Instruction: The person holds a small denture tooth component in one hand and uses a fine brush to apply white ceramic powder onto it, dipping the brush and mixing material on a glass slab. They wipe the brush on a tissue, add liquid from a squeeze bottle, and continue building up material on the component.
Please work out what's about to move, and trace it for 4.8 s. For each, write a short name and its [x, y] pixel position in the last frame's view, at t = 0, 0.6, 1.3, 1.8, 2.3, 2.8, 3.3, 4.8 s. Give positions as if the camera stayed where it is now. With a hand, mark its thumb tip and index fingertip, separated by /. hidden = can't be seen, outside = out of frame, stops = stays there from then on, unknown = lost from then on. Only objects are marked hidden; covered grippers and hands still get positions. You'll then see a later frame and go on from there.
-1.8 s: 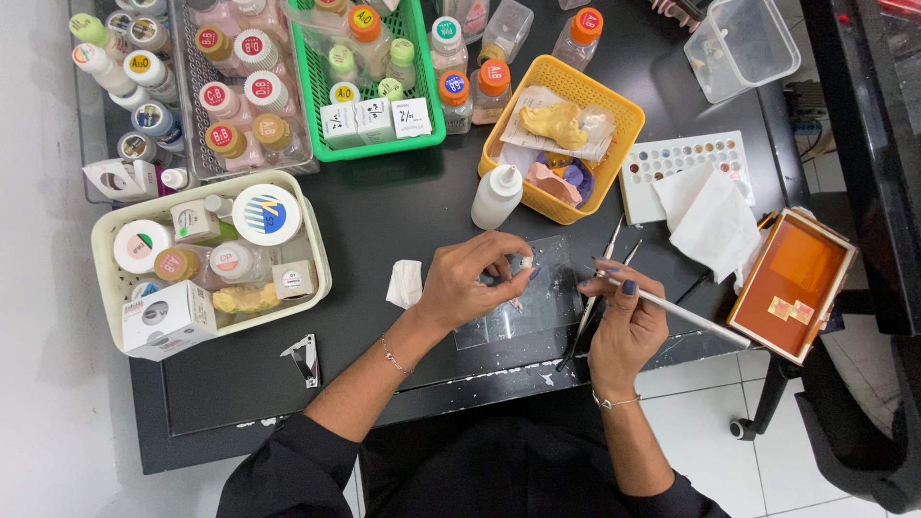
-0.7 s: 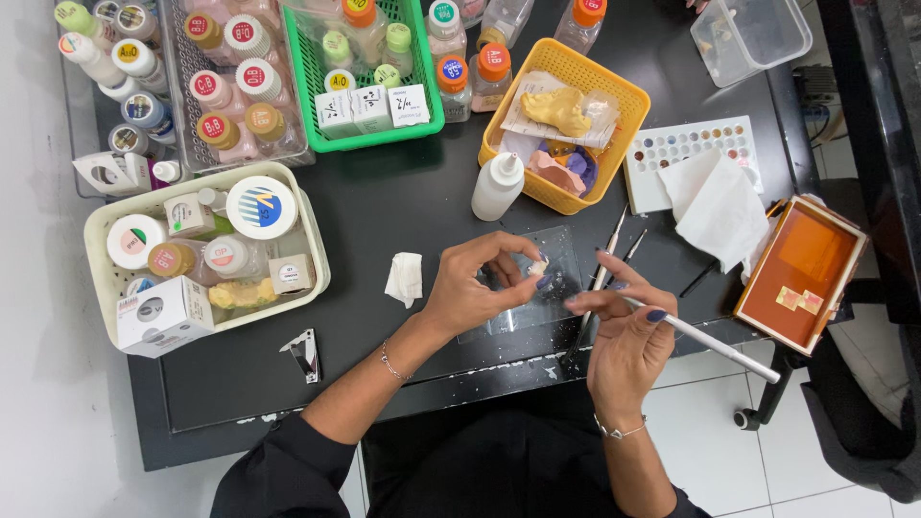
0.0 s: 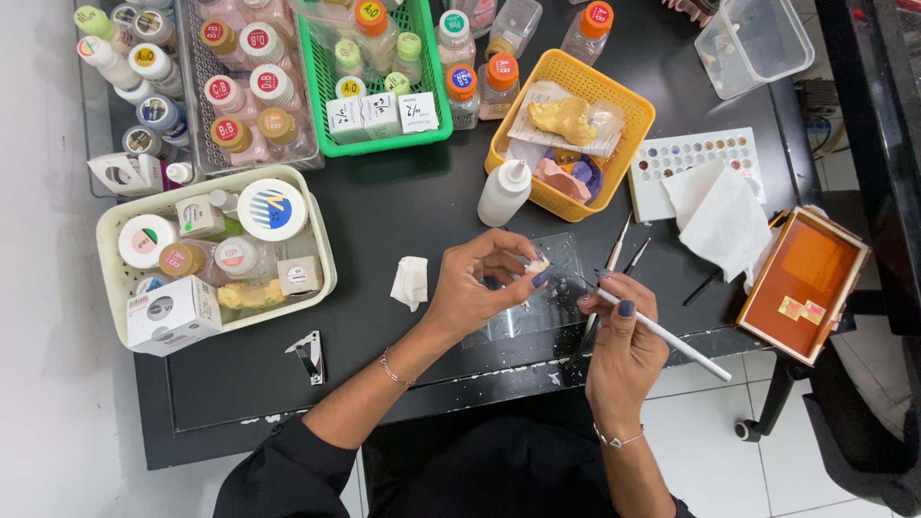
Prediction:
small white denture teeth component: [537, 266] [548, 286] [557, 314] [552, 302] [558, 309] [563, 318] stops
silver-handled craft knife: [652, 327] [662, 319] [645, 297] [689, 341] [691, 357] [687, 381] [694, 386] [692, 378]
left hand: [536, 281]/[534, 256] [545, 295]/[544, 273] [561, 319]/[556, 302] [553, 309]/[551, 285] [556, 325]/[550, 280] [559, 331]/[555, 294] [560, 332]/[556, 293] [564, 334]/[558, 304]
right hand: [630, 305]/[604, 283] [638, 305]/[609, 297] [611, 292]/[582, 292] [656, 320]/[629, 303] [626, 327]/[633, 314] [616, 341]/[626, 334] [610, 344]/[623, 339] [604, 342]/[615, 335]

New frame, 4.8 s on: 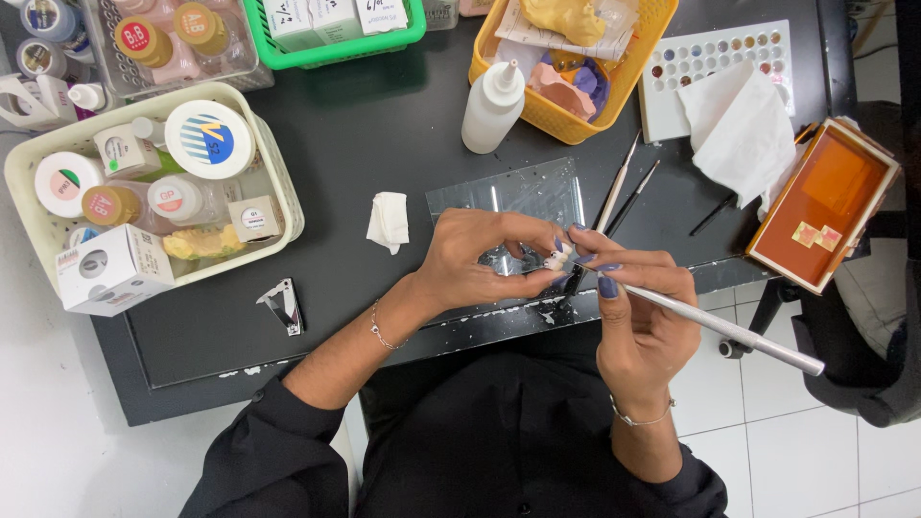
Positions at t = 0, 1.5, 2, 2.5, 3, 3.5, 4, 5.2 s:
silver-handled craft knife: [694, 314] [696, 310] [695, 310] [688, 308] [693, 310] [692, 309] [692, 310] [672, 325]
left hand: [559, 270]/[553, 239] [557, 269]/[551, 243] [558, 267]/[554, 231] [558, 267]/[551, 232] [558, 270]/[547, 244] [562, 274]/[545, 247] [562, 274]/[547, 246] [562, 274]/[562, 222]

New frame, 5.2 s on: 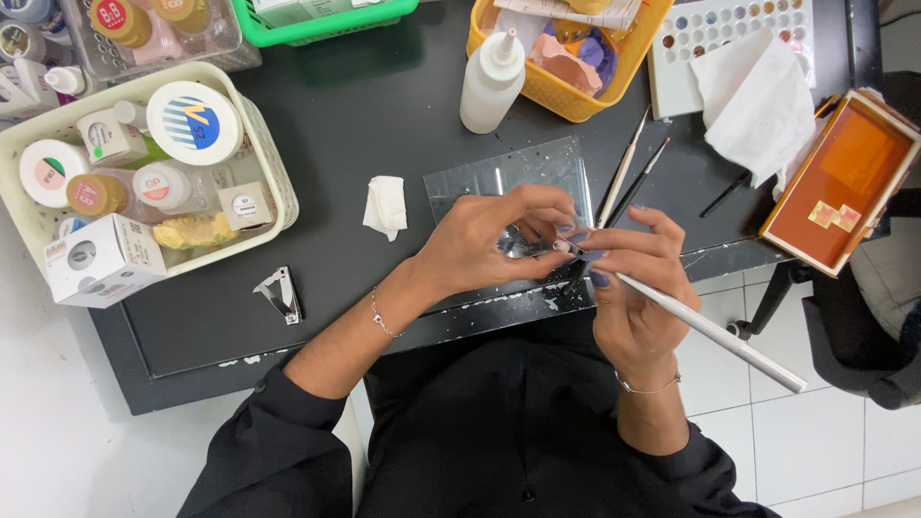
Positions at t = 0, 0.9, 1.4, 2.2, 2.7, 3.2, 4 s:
small white denture teeth component: [564, 245] [570, 227] [574, 251] [572, 262] [571, 261] [573, 255] [554, 247]
silver-handled craft knife: [679, 311] [719, 302] [730, 298] [726, 297] [712, 315] [778, 253] [647, 207]
left hand: [566, 258]/[567, 204] [559, 246]/[558, 193] [561, 263]/[568, 229] [565, 270]/[572, 241] [563, 270]/[569, 240] [558, 267]/[563, 232] [540, 261]/[536, 221]
right hand: [591, 262]/[606, 256] [642, 258]/[657, 253] [660, 279]/[648, 263] [652, 278]/[644, 267] [629, 290]/[627, 280] [719, 232]/[698, 240] [632, 223]/[687, 175]

